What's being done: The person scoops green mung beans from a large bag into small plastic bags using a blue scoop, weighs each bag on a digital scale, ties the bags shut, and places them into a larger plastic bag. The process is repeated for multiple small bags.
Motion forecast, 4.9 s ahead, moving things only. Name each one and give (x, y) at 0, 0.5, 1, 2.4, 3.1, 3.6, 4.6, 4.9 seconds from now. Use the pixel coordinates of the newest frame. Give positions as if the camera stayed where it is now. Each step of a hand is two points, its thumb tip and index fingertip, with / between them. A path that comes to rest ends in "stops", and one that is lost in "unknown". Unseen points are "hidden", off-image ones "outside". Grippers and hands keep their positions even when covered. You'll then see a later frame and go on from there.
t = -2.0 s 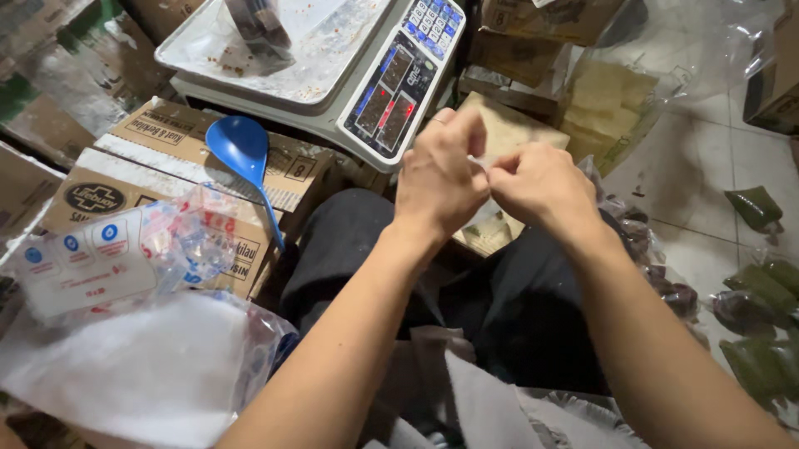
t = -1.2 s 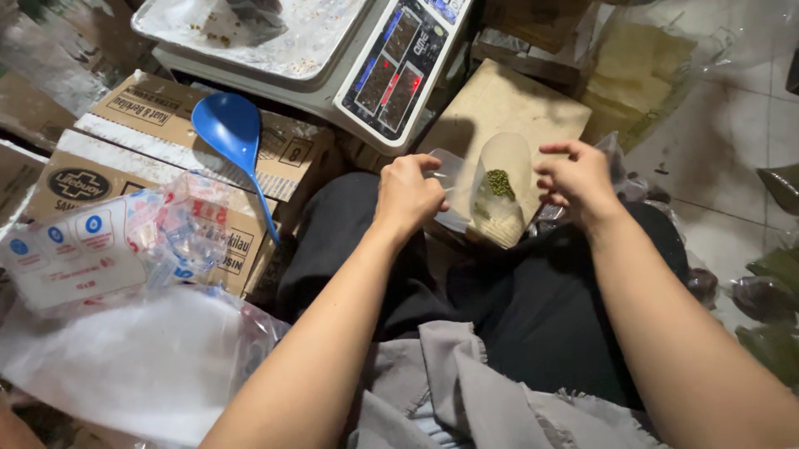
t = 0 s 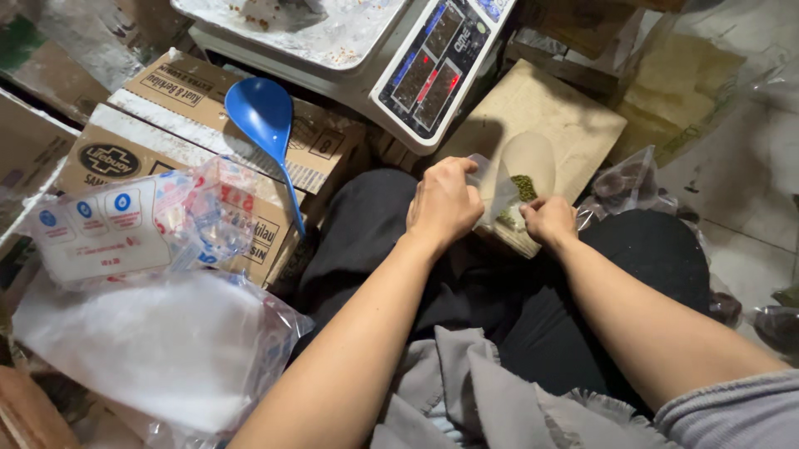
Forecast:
small clear plastic bag for mung beans: (489, 190) (476, 183) (473, 190) (460, 193) (451, 196) (436, 167) (446, 183) (458, 227)
translucent plastic scoop cup: (524, 178) (524, 180) (571, 238) (482, 222) (501, 182) (421, 39) outside outside
left hand: (466, 186)/(472, 165) (460, 177)/(464, 157) (467, 191)/(464, 161) (473, 205)/(463, 157) (468, 181)/(447, 143) (429, 159)/(416, 128) (427, 171)/(431, 145) (449, 189)/(465, 175)
right hand: (523, 209)/(529, 209) (536, 178)/(554, 180) (579, 194)/(598, 183) (516, 188)/(513, 171) (522, 163)/(545, 138) (448, 17)/(468, 5) (473, 134)/(430, 134) (471, 232)/(468, 209)

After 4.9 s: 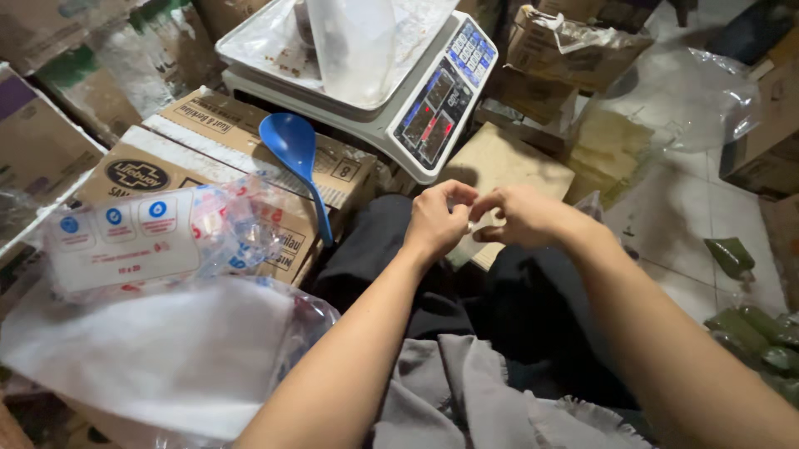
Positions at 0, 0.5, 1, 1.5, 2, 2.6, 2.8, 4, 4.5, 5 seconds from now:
small clear plastic bag for mung beans: (467, 239) (473, 258) (500, 216) (523, 195) (531, 227) (536, 221) (534, 228) (484, 217) (499, 226) (521, 227)
left hand: (459, 206)/(471, 196) (478, 216)/(485, 194) (519, 243)/(494, 192) (526, 208)/(527, 191) (536, 245)/(512, 247) (498, 225)/(512, 213) (504, 229)/(507, 224) (484, 206)/(478, 206) (508, 211)/(511, 207) (533, 248)/(531, 235)
right hand: (479, 242)/(475, 225) (489, 262)/(499, 263) (499, 213)/(509, 217) (541, 202)/(515, 165) (549, 241)/(539, 226) (577, 238)/(575, 251) (575, 243)/(573, 252) (494, 222)/(493, 225) (526, 208)/(524, 224) (540, 213)/(535, 236)

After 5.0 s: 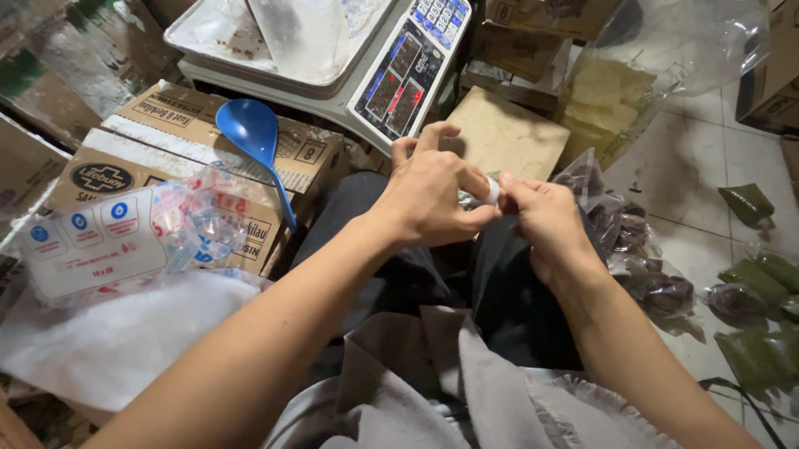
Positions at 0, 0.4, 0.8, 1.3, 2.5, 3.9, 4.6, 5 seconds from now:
small clear plastic bag for mung beans: (482, 195) (502, 190) (495, 203) (485, 188) (492, 205) (480, 230) (488, 232) (481, 233)
left hand: (489, 218)/(490, 204) (509, 203)/(493, 200) (507, 228)/(477, 214) (511, 223)/(486, 184) (503, 232)/(508, 193) (463, 191)/(427, 160) (487, 207)/(474, 205) (478, 205)/(466, 202)
right hand: (505, 177)/(502, 202) (514, 163)/(514, 181) (499, 175)/(507, 189) (493, 199)/(496, 178) (507, 197)/(494, 183) (487, 207)/(473, 207) (496, 207)/(496, 171) (486, 227)/(487, 209)

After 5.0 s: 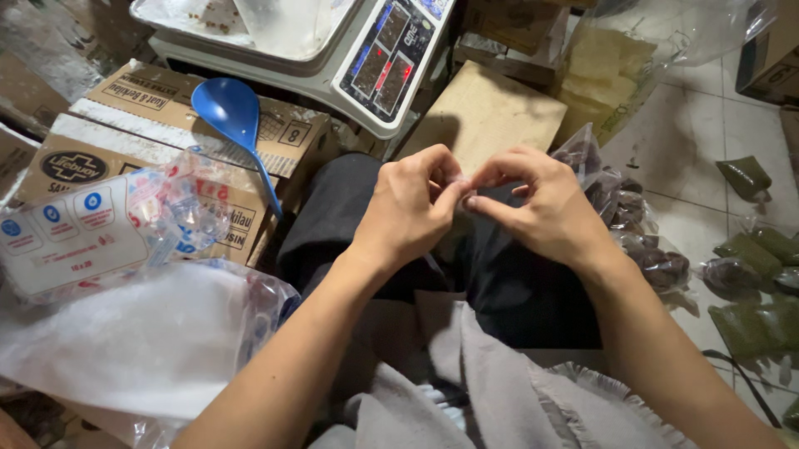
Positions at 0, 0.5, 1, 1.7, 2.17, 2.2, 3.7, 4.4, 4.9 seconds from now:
small clear plastic bag for mung beans: (469, 210) (475, 221) (459, 193) (460, 194) (467, 196) (467, 196) (473, 196) (468, 190) (491, 191)
left hand: (466, 181)/(454, 178) (484, 199)/(478, 190) (473, 202)/(475, 167) (468, 202)/(477, 173) (464, 195)/(475, 177) (464, 195)/(475, 176) (469, 188)/(475, 169) (453, 174)/(463, 167) (473, 162)/(477, 156)
right hand: (475, 203)/(476, 185) (482, 219)/(468, 203) (476, 181)/(474, 195) (475, 179)/(467, 173) (478, 175)/(470, 182) (478, 174)/(469, 182) (472, 179)/(476, 205) (480, 175)/(502, 132) (462, 210)/(475, 162)

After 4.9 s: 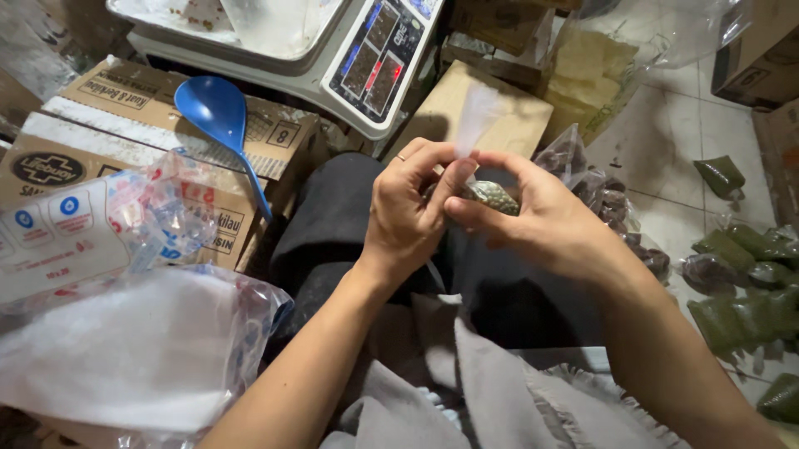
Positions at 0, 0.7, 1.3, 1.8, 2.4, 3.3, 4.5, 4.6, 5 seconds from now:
small clear plastic bag for mung beans: (484, 191) (504, 152) (491, 156) (471, 150) (472, 146) (423, 105) (295, 8) (290, 4) outside
left hand: (467, 162)/(471, 156) (459, 136)/(450, 159) (456, 138)/(472, 179) (430, 125)/(455, 168) (430, 125)/(447, 177) (417, 70)/(437, 123) outside outside/(326, 6) outside/(311, 48)
right hand: (455, 210)/(466, 162) (494, 158)/(493, 137) (502, 145)/(485, 155) (514, 143)/(496, 201) (513, 138)/(496, 189) (474, 88)/(451, 143) outside/(302, 25) outside/(298, 19) outside

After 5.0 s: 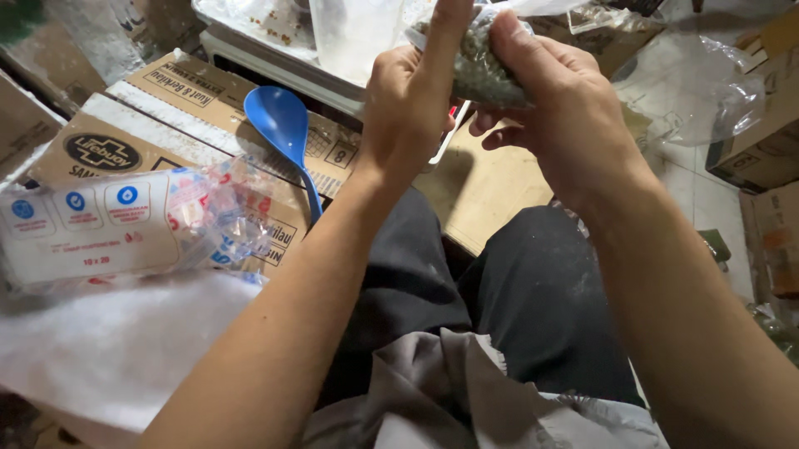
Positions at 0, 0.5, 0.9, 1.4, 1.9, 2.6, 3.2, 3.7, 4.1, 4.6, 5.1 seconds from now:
small clear plastic bag for mung beans: (477, 62) (480, 51) (507, 95) (528, 81) (528, 82) (487, 121) (481, 102) (437, 18) (402, 15) (408, 3) outside
left hand: outside/(449, 110) outside/(460, 80) (513, 36)/(486, 99) (529, 23)/(513, 103) (507, 29)/(506, 108) (413, 89)/(503, 114) (462, 28)/(493, 79) outside/(418, 37) outside outside/(389, 20) outside
right hand: (509, 21)/(475, 68) (511, 19)/(474, 58) (560, 11)/(487, 88) (568, 14)/(527, 73) (576, 18)/(536, 76) (522, 81)/(472, 59) (550, 52)/(529, 6) (464, 25)/(412, 56) (431, 12)/(400, 53) (433, 37)/(428, 12) (446, 24)/(463, 23)

